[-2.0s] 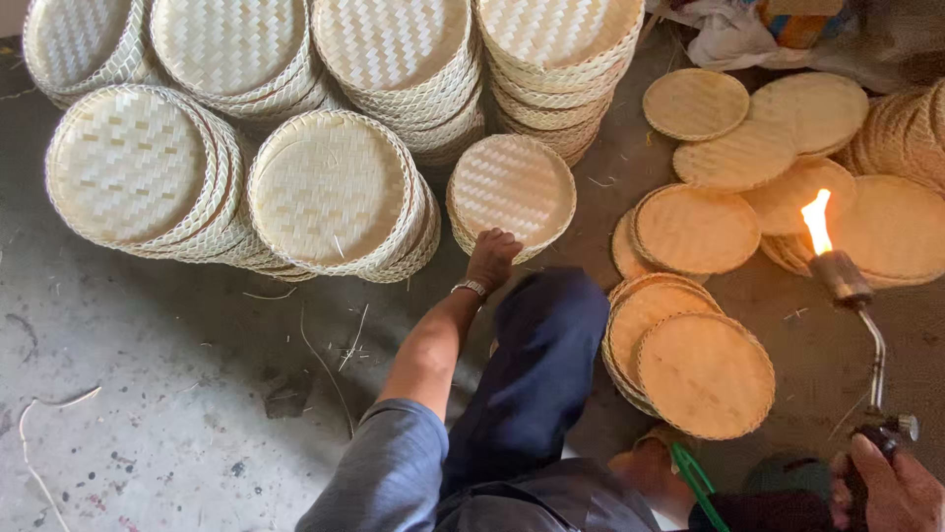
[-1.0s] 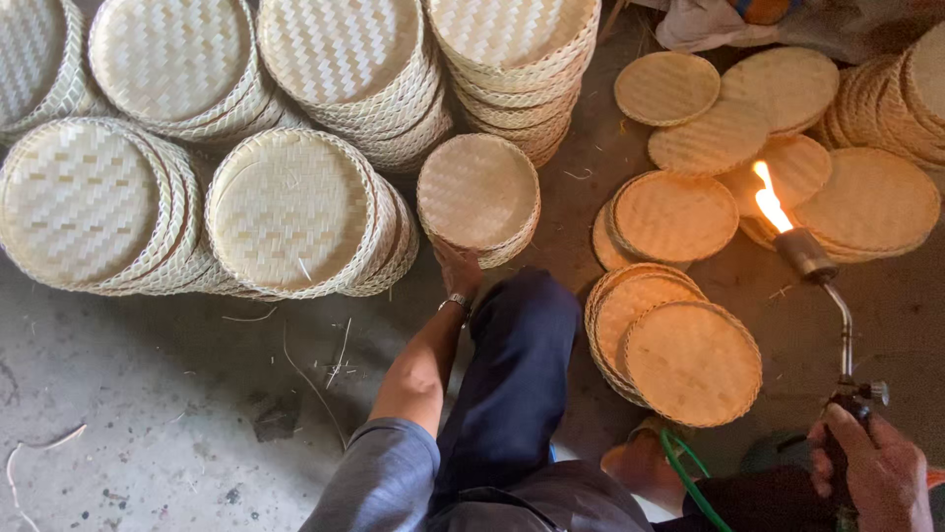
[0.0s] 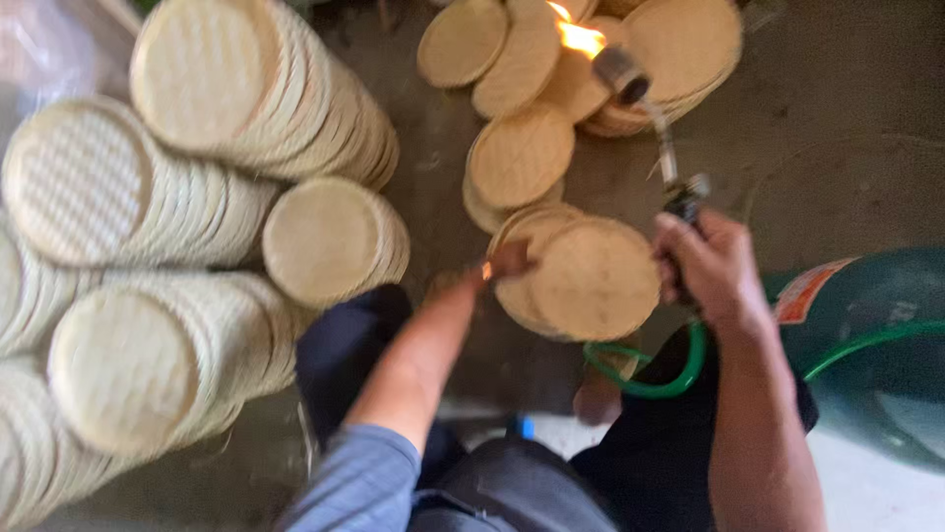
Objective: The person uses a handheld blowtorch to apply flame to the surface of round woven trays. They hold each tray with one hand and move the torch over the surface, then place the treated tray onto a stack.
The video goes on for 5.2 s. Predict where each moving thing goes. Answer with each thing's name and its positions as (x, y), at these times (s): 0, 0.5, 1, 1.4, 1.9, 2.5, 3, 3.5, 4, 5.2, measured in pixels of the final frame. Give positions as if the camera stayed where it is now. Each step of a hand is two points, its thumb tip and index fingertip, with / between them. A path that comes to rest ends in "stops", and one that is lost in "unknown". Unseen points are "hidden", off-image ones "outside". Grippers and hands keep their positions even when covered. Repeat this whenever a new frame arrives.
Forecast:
gas blowtorch: (669, 170) (663, 162) (688, 164) (686, 197) (501, 280) (531, 249) (567, 224) (587, 212) (582, 171) (477, 199)
round woven bamboo tray: (594, 278) (601, 279) (573, 230) (387, 100) (296, 84) (323, 88) (354, 103) (371, 127) (385, 137) (405, 148)
left hand: (543, 266)/(535, 259) (555, 283)/(543, 282) (517, 246)/(512, 247) (356, 165)/(351, 154) (317, 171)/(315, 164) (323, 173)/(313, 152) (328, 175)/(324, 158) (325, 180)/(315, 160) (332, 174)/(321, 156) (350, 173)/(334, 150)
right hand: (665, 222)/(664, 248) (655, 217)/(658, 244) (680, 228)/(674, 258) (679, 256)/(668, 281) (524, 332)/(542, 359) (544, 304)/(562, 334) (579, 280)/(595, 313) (600, 260)/(615, 295) (601, 231)/(610, 264) (507, 249)/(522, 281)

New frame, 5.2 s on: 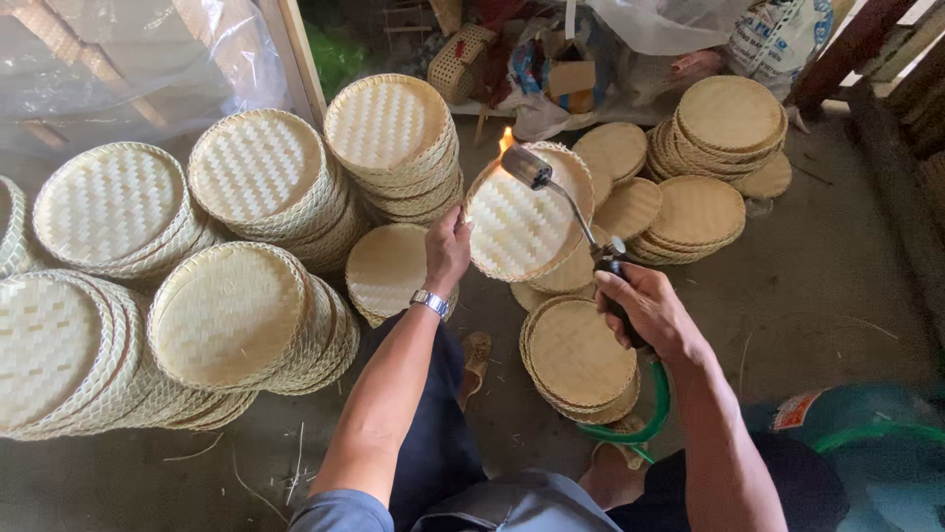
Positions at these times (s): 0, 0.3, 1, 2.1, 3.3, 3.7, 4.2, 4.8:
gas blowtorch: (592, 241) (612, 250) (621, 272) (701, 270) (632, 298) (592, 308) (614, 320) (626, 313)
round woven bamboo tray: (529, 211) (509, 222) (527, 214) (599, 332) (533, 260) (549, 242) (498, 186) (501, 208)
left hand: (471, 224)/(465, 206) (462, 226)/(462, 204) (467, 231)/(468, 216) (552, 287)/(540, 246) (479, 254)/(476, 247) (490, 250)/(485, 248) (447, 228)/(442, 227) (440, 235)/(441, 230)
right hand: (607, 276)/(610, 303) (622, 286)/(627, 315) (627, 320)/(625, 347) (681, 333)/(692, 335) (645, 346)/(646, 374) (613, 356)/(617, 380) (622, 373)/(628, 399) (635, 352)/(645, 383)

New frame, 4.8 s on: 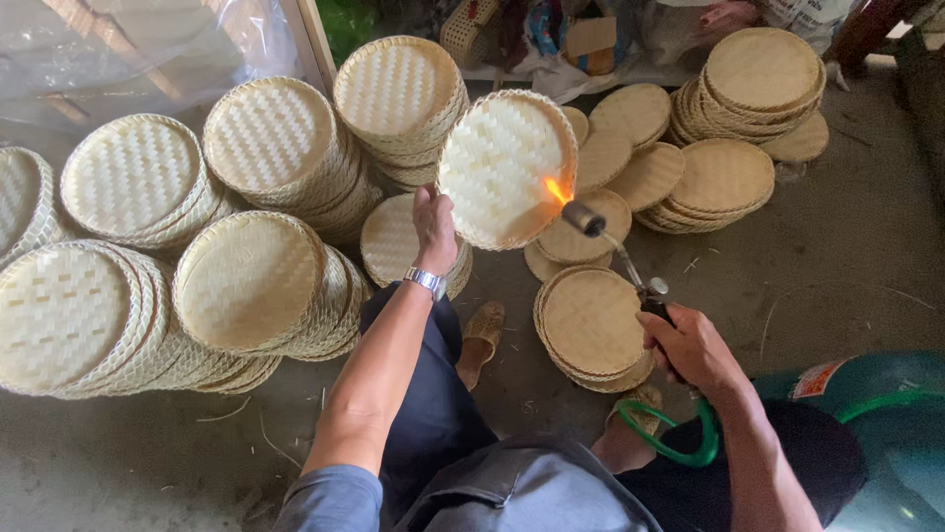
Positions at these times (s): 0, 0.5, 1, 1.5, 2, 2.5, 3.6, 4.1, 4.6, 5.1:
gas blowtorch: (633, 273) (655, 254) (646, 231) (620, 236) (696, 276) (694, 282) (604, 303) (647, 286) (660, 289) (679, 266)
round woven bamboo tray: (506, 168) (510, 185) (524, 201) (539, 211) (538, 269) (526, 240) (513, 173) (511, 157) (510, 157) (516, 175)
left hand: (444, 198)/(445, 193) (447, 201)/(448, 199) (457, 204)/(459, 205) (482, 208)/(479, 197) (525, 268)/(530, 231) (515, 234)/(510, 232) (462, 192)/(471, 185) (432, 180)/(441, 173) (426, 168)/(432, 156) (435, 167)/(441, 155)
right hand: (642, 313)/(652, 343) (660, 300)/(663, 328) (659, 274)/(660, 304) (633, 279)/(636, 306) (697, 317)/(690, 338) (693, 326)/(688, 350) (624, 348)/(629, 375) (654, 336)/(654, 365) (680, 332)/(678, 359) (695, 313)/(690, 343)

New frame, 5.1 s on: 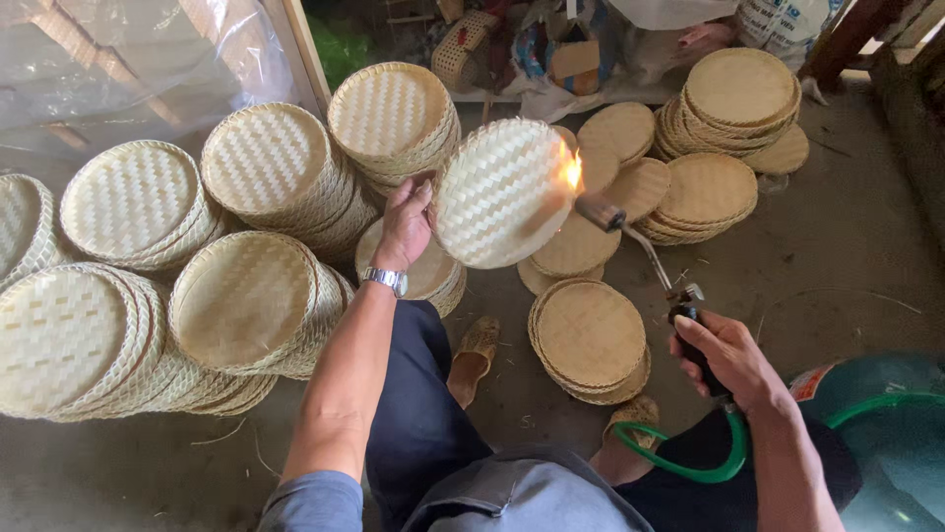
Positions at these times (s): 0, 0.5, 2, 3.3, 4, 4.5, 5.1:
gas blowtorch: (663, 275) (659, 259) (631, 312) (673, 262) (711, 271) (701, 269) (693, 238)
round woven bamboo tray: (505, 192) (507, 215) (510, 196) (499, 199) (407, 247) (407, 251) (405, 256)
left hand: (427, 186)/(433, 175) (447, 200)/(454, 187) (456, 203)/(461, 193) (471, 205)/(475, 184) (417, 288)/(431, 278) (418, 301)/(427, 297) (492, 228)/(490, 207)
right hand: (680, 320)/(677, 349) (676, 302)/(675, 330) (649, 340)/(658, 370) (685, 304)/(682, 327) (718, 314)/(719, 322) (710, 307)/(709, 318) (700, 270)/(697, 287)

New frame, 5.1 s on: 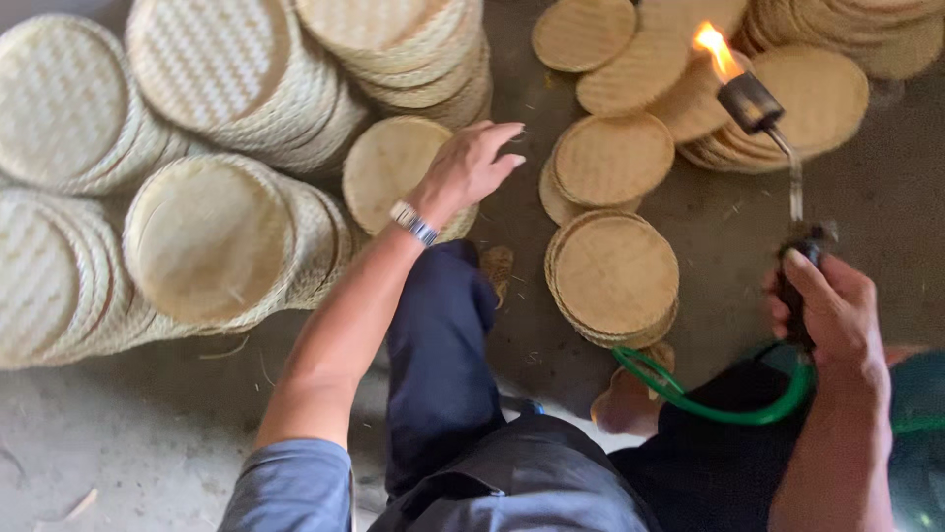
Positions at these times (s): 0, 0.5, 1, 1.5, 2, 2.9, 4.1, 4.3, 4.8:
gas blowtorch: (796, 207) (814, 191) (811, 181) (788, 177) (822, 215) (683, 266) (734, 240) (743, 230) (729, 234)
round woven bamboo tray: (616, 273) (616, 273) (616, 273) (650, 292) (635, 193) (514, 34) (544, 89) (544, 97) (543, 119)
left hand: (513, 161)/(513, 129) (573, 278)/(568, 256) (580, 271)/(565, 256) (616, 287)/(610, 276) (573, 209)/(577, 204) (453, 134)/(450, 120) (460, 138)/(460, 117) stops
right hand: (792, 255)/(779, 273) (800, 248)/(784, 271) (795, 240)/(781, 266) (775, 241)/(762, 268) (810, 278)/(783, 300) (685, 330)/(681, 360) (741, 288)/(726, 324) (748, 284)/(730, 318) (742, 274)/(727, 308)

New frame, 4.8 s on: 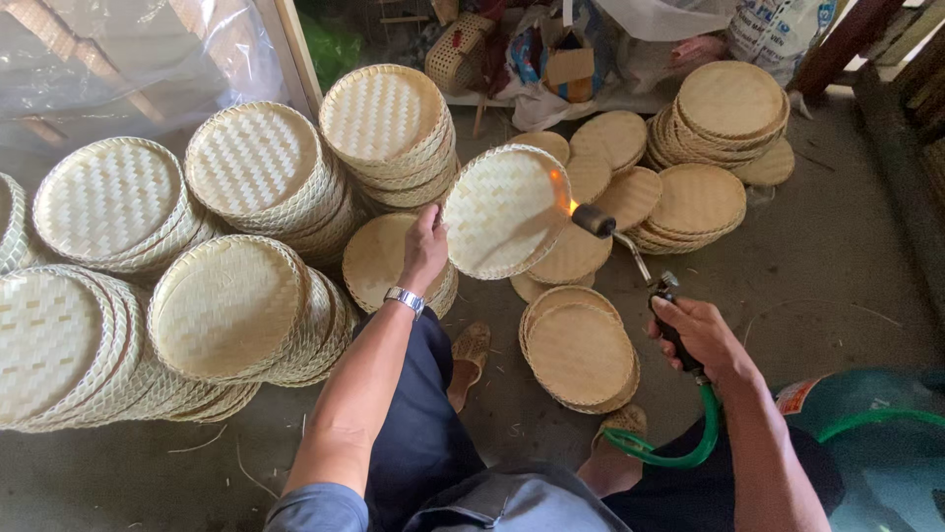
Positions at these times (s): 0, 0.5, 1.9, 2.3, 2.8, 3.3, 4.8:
gas blowtorch: (645, 272) (637, 246) (591, 292) (635, 265) (666, 268) (687, 265) (601, 292)
round woven bamboo tray: (505, 211) (507, 223) (524, 212) (506, 205) (532, 235) (572, 260) (516, 260)
left hand: (446, 223)/(440, 207) (450, 227)/(446, 208) (470, 229)/(472, 231) (464, 248)/(466, 240) (510, 296)/(509, 282) (556, 356)/(555, 345) (481, 252)/(480, 241)
right hand: (660, 299)/(658, 328) (654, 281)/(652, 310) (612, 336)/(615, 364) (639, 308)/(636, 334) (629, 301)/(634, 310) (644, 303)/(652, 309) (612, 338)/(617, 360)

